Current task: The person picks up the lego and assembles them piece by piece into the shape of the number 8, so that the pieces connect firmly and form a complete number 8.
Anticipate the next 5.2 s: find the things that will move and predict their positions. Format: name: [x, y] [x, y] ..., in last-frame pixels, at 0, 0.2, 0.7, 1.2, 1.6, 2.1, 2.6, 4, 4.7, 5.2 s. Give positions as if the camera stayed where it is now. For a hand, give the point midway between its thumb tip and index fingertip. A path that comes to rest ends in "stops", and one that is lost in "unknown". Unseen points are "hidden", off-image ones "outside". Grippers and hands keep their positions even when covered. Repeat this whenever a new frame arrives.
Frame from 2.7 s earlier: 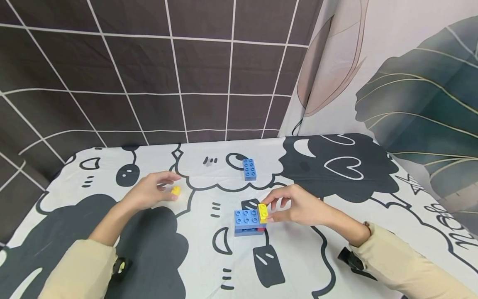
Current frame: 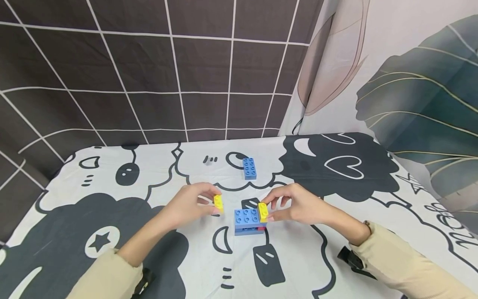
small yellow lego brick: [218, 203] [225, 205] [237, 213] stops
left hand: [222, 204] [229, 207] [242, 214] stops

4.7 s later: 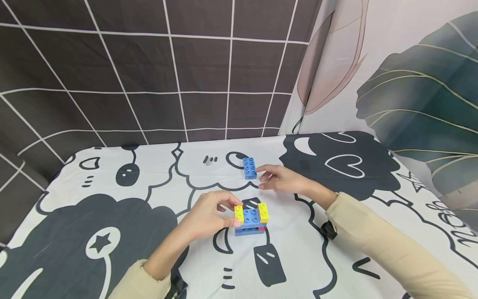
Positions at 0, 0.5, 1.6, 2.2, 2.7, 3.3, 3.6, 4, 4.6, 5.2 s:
blue 2x4 lego brick: [249, 169] [249, 168] [266, 180] [268, 181] [269, 183] [269, 187] [269, 186] [268, 186] [259, 202] [251, 206]
right hand: [261, 181] [257, 179] [279, 183] [277, 183] [279, 185] [280, 185] [281, 184] [281, 185] [273, 201] [265, 205]

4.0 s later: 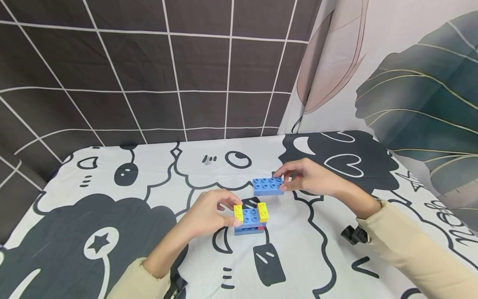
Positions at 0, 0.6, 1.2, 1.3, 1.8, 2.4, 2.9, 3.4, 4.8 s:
blue 2x4 lego brick: [268, 186] [259, 202] [250, 206] stops
right hand: [281, 185] [273, 200] [265, 205] [265, 205] [265, 205] [266, 205] [266, 206] [266, 207] [266, 209]

